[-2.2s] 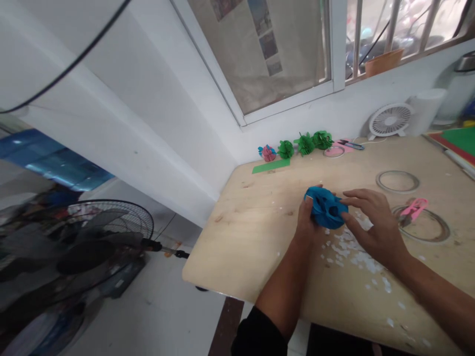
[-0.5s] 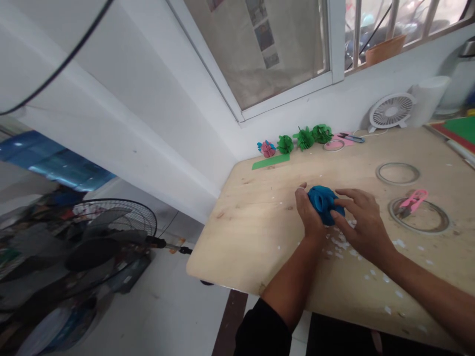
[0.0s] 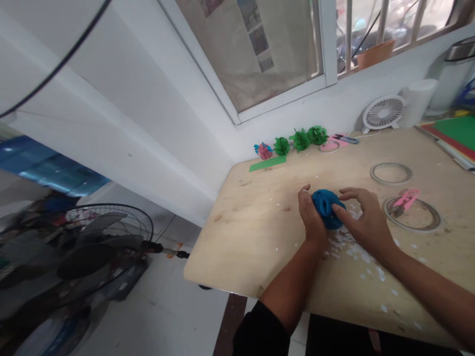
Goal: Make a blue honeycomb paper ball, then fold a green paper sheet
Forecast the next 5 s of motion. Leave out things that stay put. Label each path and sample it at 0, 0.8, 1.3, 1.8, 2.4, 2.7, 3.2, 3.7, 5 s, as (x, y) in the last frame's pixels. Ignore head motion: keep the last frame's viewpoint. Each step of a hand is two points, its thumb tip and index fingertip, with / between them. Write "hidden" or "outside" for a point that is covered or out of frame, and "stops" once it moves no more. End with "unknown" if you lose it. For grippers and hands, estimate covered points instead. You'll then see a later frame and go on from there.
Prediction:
left hand: (303, 193)/(309, 188) (305, 192)/(316, 186) (314, 191)/(323, 186) (315, 189)/(321, 187) (314, 191)/(319, 186) (314, 191)/(318, 187) (311, 188)/(314, 188) (312, 189)/(310, 187) (319, 195)/(317, 188)

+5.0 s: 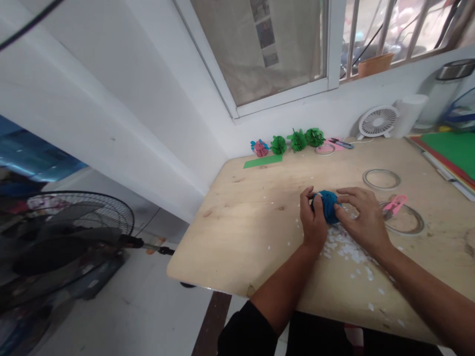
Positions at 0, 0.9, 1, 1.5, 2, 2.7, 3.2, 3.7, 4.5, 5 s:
blue honeycomb paper ball: (327, 207) (330, 206) (331, 208) (333, 211) (336, 215) (337, 217) (332, 217) (338, 221) (335, 216) (338, 219)
left hand: (316, 195)/(314, 189) (318, 197)/(320, 190) (317, 197)/(322, 191) (317, 197)/(328, 194) (322, 200)/(331, 195) (323, 201)/(333, 194) (309, 188)/(327, 194) (319, 205)/(337, 192) (328, 201)/(332, 193) (331, 204)/(337, 194)
right hand: (335, 204)/(333, 204) (336, 202)/(335, 204) (336, 203)/(335, 206) (334, 203)/(333, 202) (336, 204)/(335, 207) (338, 205)/(337, 208) (341, 201)/(340, 205) (344, 198)/(343, 205) (338, 205)/(331, 203) (339, 204)/(336, 207)

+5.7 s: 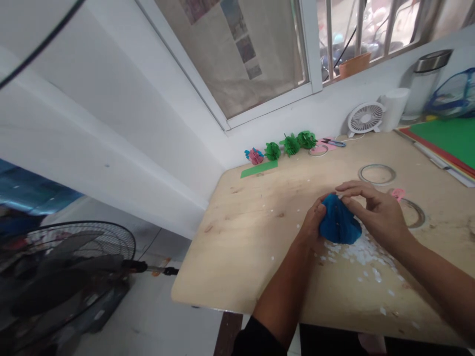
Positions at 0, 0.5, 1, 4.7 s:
blue honeycomb paper ball: (338, 220) (329, 222) (332, 224) (332, 228)
left hand: (322, 206)/(334, 196) (309, 206)/(338, 197) (315, 209)/(338, 197) (318, 199)/(345, 202)
right hand: (343, 197)/(342, 202) (345, 193)/(345, 196) (340, 197)/(340, 201) (351, 218)/(359, 228)

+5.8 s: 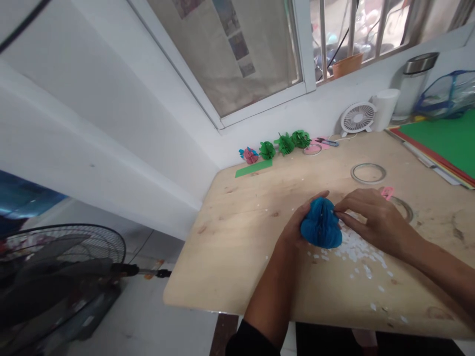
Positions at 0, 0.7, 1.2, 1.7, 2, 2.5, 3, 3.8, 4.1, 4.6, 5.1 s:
left hand: (309, 203)/(327, 193) (318, 209)/(322, 191) (325, 216)/(323, 192) (330, 218)/(324, 193) (328, 217)/(324, 192) (323, 211)/(322, 191) (325, 213)/(325, 192) stops

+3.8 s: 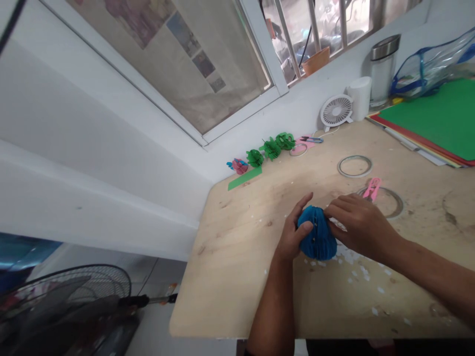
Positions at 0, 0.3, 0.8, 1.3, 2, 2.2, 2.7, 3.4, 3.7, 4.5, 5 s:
left hand: (312, 224)/(311, 196) (309, 223)/(309, 195) (308, 224)/(310, 194) (310, 224)/(310, 195) (297, 219)/(305, 193) (304, 221)/(306, 193) (311, 224)/(309, 193) (306, 222)/(307, 193) (299, 220)/(304, 192) (302, 219)/(299, 189) (302, 219)/(303, 190)
right hand: (329, 214)/(328, 223) (329, 214)/(327, 222) (327, 215)/(327, 223) (328, 217)/(326, 223) (326, 211)/(326, 216) (327, 215)/(324, 218) (326, 217)/(325, 221) (327, 213)/(328, 218) (328, 208)/(328, 213) (322, 216)/(322, 217) (323, 216)/(323, 224)

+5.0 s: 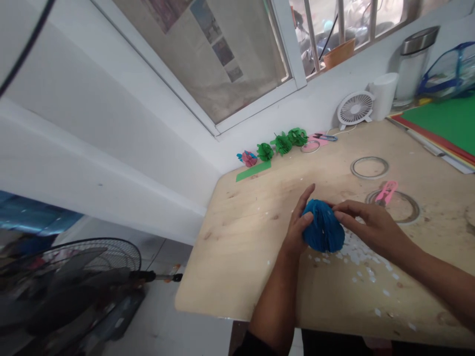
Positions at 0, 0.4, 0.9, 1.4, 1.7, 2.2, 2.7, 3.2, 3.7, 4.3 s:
blue honeycomb paper ball: (323, 226) (326, 227) (327, 209) (327, 206) stops
left hand: (312, 214)/(313, 187) (317, 214)/(317, 187) (335, 216)/(306, 184) (337, 216)/(338, 205) (333, 212)/(331, 197) (335, 211)/(332, 192) (331, 208)/(331, 196) (326, 209)/(328, 199) (327, 208)/(329, 202) (329, 207)/(327, 195)
right hand: (334, 214)/(332, 222) (337, 215)/(335, 223) (343, 205)/(339, 207) (342, 203)/(340, 203) (341, 203)/(340, 204) (339, 203)/(337, 205) (337, 205)/(335, 208) stops

